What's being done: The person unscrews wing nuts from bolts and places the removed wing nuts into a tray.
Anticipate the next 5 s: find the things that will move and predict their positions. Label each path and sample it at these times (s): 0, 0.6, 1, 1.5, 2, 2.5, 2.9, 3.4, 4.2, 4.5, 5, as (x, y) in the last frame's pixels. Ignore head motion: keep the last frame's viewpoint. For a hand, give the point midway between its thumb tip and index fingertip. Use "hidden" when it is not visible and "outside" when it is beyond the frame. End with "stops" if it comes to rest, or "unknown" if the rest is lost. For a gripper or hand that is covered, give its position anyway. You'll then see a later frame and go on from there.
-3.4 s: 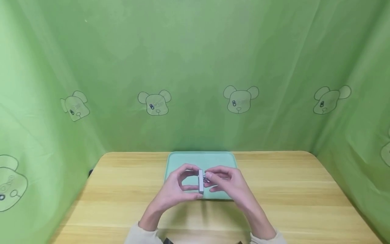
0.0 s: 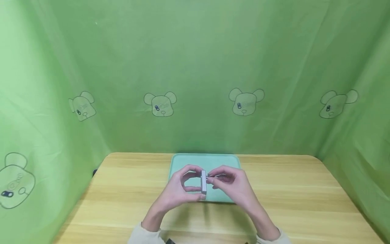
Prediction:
right hand: (218, 177) (219, 179) (219, 180) (224, 172) (221, 179) (220, 179) (219, 181) (219, 182) (221, 177) (220, 181) (219, 180)

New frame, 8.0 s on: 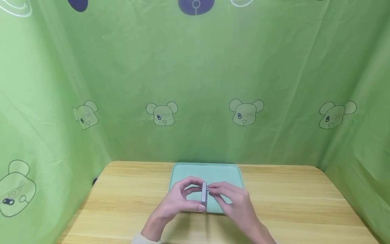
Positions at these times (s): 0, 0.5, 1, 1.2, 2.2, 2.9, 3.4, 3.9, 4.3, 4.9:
right hand: (218, 190) (218, 192) (225, 178) (223, 183) (219, 190) (220, 191) (219, 188) (224, 183) (222, 190) (220, 190)

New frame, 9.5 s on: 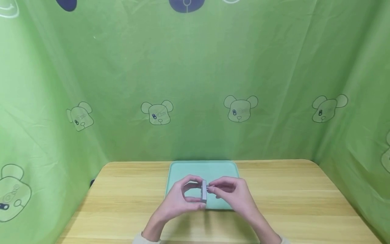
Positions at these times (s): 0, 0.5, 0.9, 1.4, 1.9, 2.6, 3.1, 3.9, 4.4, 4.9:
right hand: (219, 186) (217, 188) (217, 188) (221, 178) (219, 186) (217, 186) (217, 189) (223, 177) (219, 184) (218, 186)

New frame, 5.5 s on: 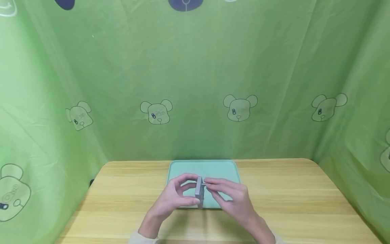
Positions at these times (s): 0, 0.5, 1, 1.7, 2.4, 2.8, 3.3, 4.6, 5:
right hand: (217, 188) (215, 189) (220, 179) (219, 185) (217, 185) (218, 186) (220, 180) (218, 184) (217, 186)

